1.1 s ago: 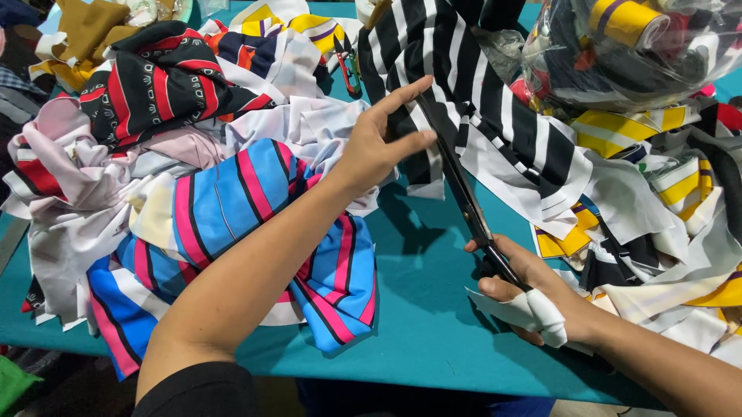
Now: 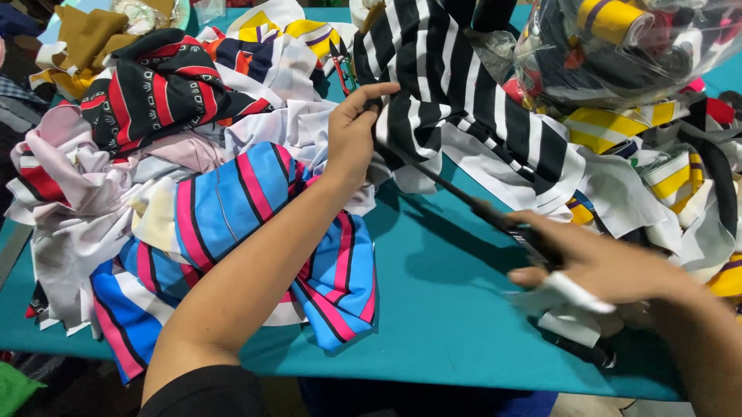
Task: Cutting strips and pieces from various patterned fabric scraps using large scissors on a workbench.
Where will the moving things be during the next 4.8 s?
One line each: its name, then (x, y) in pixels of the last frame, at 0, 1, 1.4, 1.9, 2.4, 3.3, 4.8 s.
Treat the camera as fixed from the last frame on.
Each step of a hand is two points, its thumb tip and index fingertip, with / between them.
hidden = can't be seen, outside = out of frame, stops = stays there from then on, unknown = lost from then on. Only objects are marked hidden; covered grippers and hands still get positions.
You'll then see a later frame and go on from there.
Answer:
large black scissors: (487, 213) (582, 131) (493, 135) (534, 108) (551, 117) (525, 116) (511, 124)
black and white striped fabric: (458, 98) (445, 103) (434, 93) (448, 116) (455, 121) (466, 131) (438, 135)
left hand: (375, 112)/(398, 90) (422, 149)/(443, 143) (435, 148)/(430, 154) (458, 186)/(465, 141) (467, 214)/(487, 169) (443, 120)/(414, 93) (415, 175)/(368, 183)
right hand: (520, 278)/(507, 216) (556, 200)/(595, 139) (535, 187)/(527, 128) (556, 173)/(566, 117) (562, 153)/(591, 117) (548, 183)/(564, 133) (535, 188)/(546, 132)

